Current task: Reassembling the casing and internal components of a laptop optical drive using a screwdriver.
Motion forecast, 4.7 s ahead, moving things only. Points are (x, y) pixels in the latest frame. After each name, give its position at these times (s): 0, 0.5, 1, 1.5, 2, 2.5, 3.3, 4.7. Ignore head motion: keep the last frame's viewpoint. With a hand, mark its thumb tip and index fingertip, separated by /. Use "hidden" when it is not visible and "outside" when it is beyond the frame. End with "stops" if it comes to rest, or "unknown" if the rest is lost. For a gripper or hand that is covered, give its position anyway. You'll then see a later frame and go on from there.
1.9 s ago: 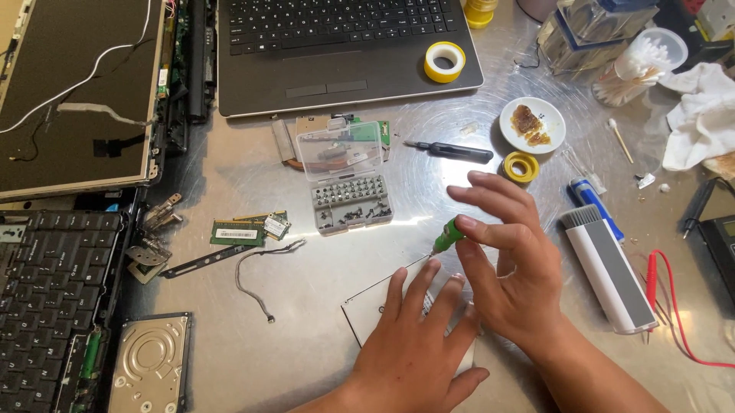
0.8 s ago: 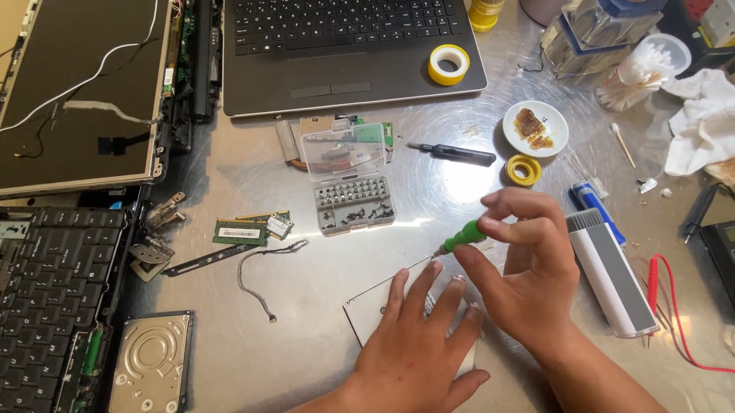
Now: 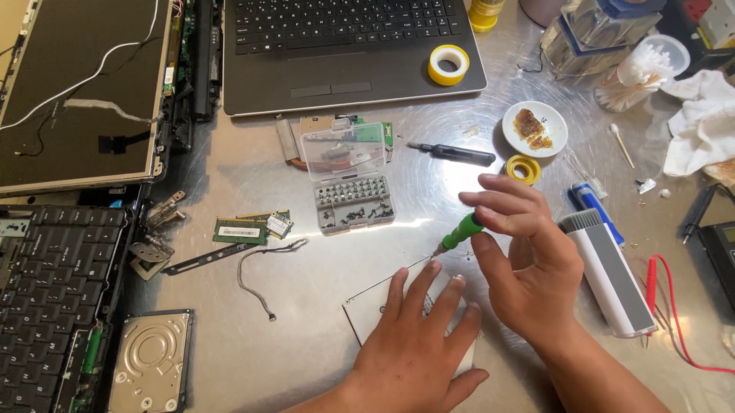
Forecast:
right hand: (477, 230)/(484, 227) (476, 234)/(492, 229) (472, 232)/(487, 232) (459, 236)/(478, 231) (457, 241)/(477, 234) (455, 253)/(458, 239) (473, 238)/(481, 215) (483, 240)/(473, 214)

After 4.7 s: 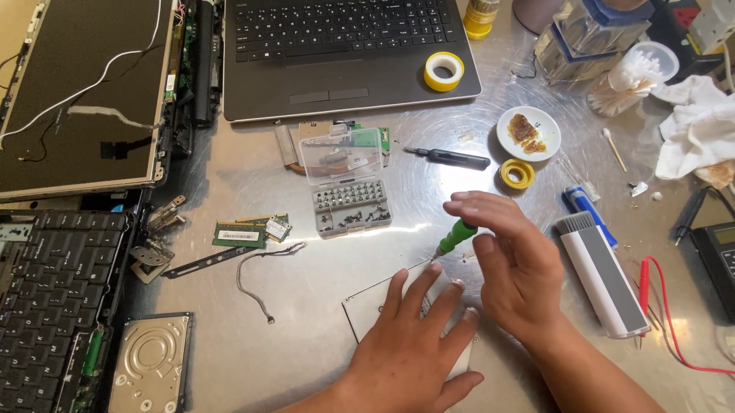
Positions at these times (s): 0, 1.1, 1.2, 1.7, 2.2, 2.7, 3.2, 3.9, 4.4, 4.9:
green-handled screwdriver: (454, 237) (455, 251) (453, 242) (459, 240) (462, 231) (464, 236) (471, 224) (436, 256) (431, 258) (415, 271)
silver laptop optical drive: (409, 325) (410, 325) (409, 325) (409, 325) (408, 325) (410, 325) (409, 325) (438, 341) stops
left hand: (479, 378)/(472, 313) (477, 379)/(473, 311) (478, 379)/(472, 311) (478, 380)/(472, 314) (476, 380)/(471, 314) (476, 379)/(471, 315) (475, 382)/(470, 315) (471, 366)/(493, 375) (469, 364)/(484, 375) (476, 363)/(498, 371)
right hand: (477, 243)/(467, 217) (456, 254)/(463, 233) (472, 242)/(464, 226) (468, 238)/(474, 214) (486, 229)/(480, 203) (468, 233)/(476, 205) (496, 217)/(498, 193) (459, 256)/(461, 235) (451, 257)/(452, 235) (435, 271)/(428, 254)

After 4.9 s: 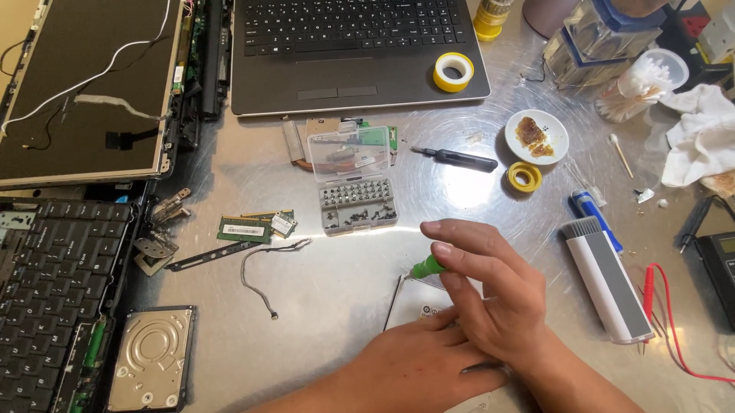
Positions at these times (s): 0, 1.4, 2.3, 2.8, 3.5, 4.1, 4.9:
green-handled screwdriver: (425, 268) (419, 265) (418, 267) (423, 269) (420, 265) (422, 267) (478, 211)
left hand: (481, 362)/(504, 371) (474, 382)/(492, 376) (473, 385)/(497, 373) (466, 398)/(491, 375) outside/(491, 377) outside/(490, 380) (374, 232)/(361, 202)
right hand: (445, 269)/(439, 251) (439, 263)/(451, 260) (446, 266)/(448, 262) (431, 269)/(464, 270) (427, 262)/(455, 265) (421, 268)/(447, 263) (496, 224)/(490, 201)

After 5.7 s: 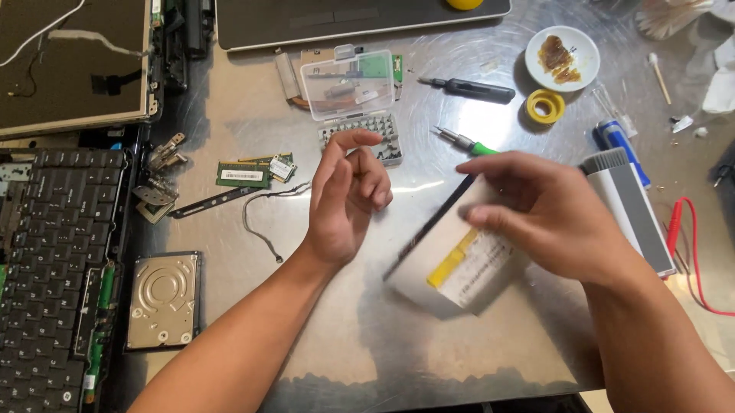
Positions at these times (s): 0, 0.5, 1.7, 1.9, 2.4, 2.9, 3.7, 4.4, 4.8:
silver laptop optical drive: (462, 248) (442, 179) (452, 200) (456, 198) (452, 200) (453, 203) (432, 156) (436, 174) (439, 182)
left hand: (345, 162)/(377, 142) (403, 174)/(412, 157) (418, 204)/(414, 193) (418, 206)/(416, 196) (416, 209)/(414, 199) (414, 217)/(413, 202) (417, 188)/(398, 143) (410, 222)/(392, 184) (387, 210)/(383, 186)
right hand: (471, 214)/(462, 171) (476, 160)/(472, 156) (486, 217)/(493, 195) (487, 228)/(515, 191) (500, 211)/(497, 209) (507, 214)/(490, 218) (489, 163)/(484, 166) (498, 154)/(470, 162) (475, 215)/(486, 179)

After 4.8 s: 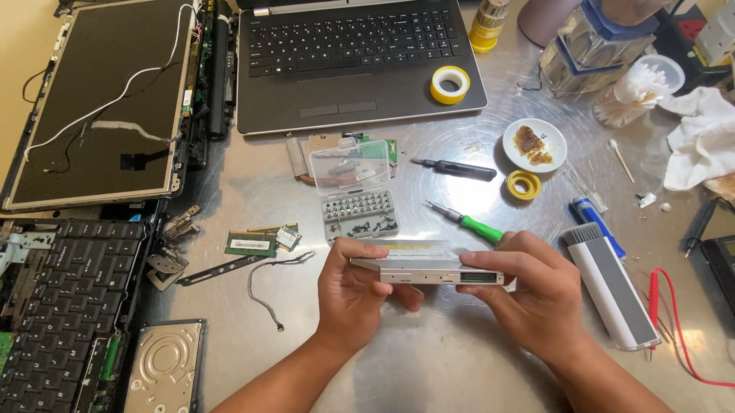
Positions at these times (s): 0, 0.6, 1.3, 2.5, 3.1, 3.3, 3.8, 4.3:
silver laptop optical drive: (428, 259) (448, 273) (466, 253) outside outside outside outside outside
left hand: (383, 284)/(379, 259) (418, 296)/(415, 275) (385, 311)/(375, 221) outside unknown
right hand: (463, 287)/(471, 255) (468, 293)/(469, 260) (506, 283)/(519, 258) outside/(469, 343) outside outside outside outside

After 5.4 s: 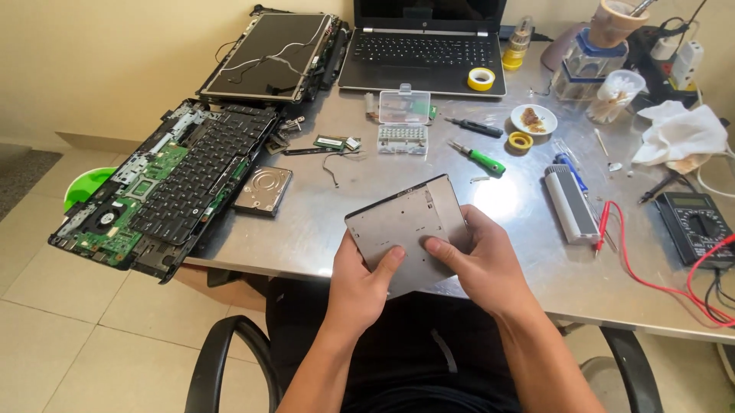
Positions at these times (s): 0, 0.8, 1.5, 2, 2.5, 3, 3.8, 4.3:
silver laptop optical drive: (410, 235) (461, 259) (469, 259) (449, 254) (476, 274) (502, 281) (528, 322) (493, 302)
left hand: (404, 249)/(384, 220) (448, 277)/(427, 246) (359, 249)/(381, 226) (443, 264)/(420, 234) (476, 282)/(454, 255) (496, 290)/(478, 255) (519, 338)/(495, 306) (485, 317)/(458, 290)
right hand: (422, 242)/(433, 225) (466, 263)/(450, 251) (463, 269)/(475, 260) (485, 242)/(481, 203) (479, 280)/(514, 261) (508, 298)/(550, 251) (534, 339)/(584, 314) (503, 320)/(541, 285)

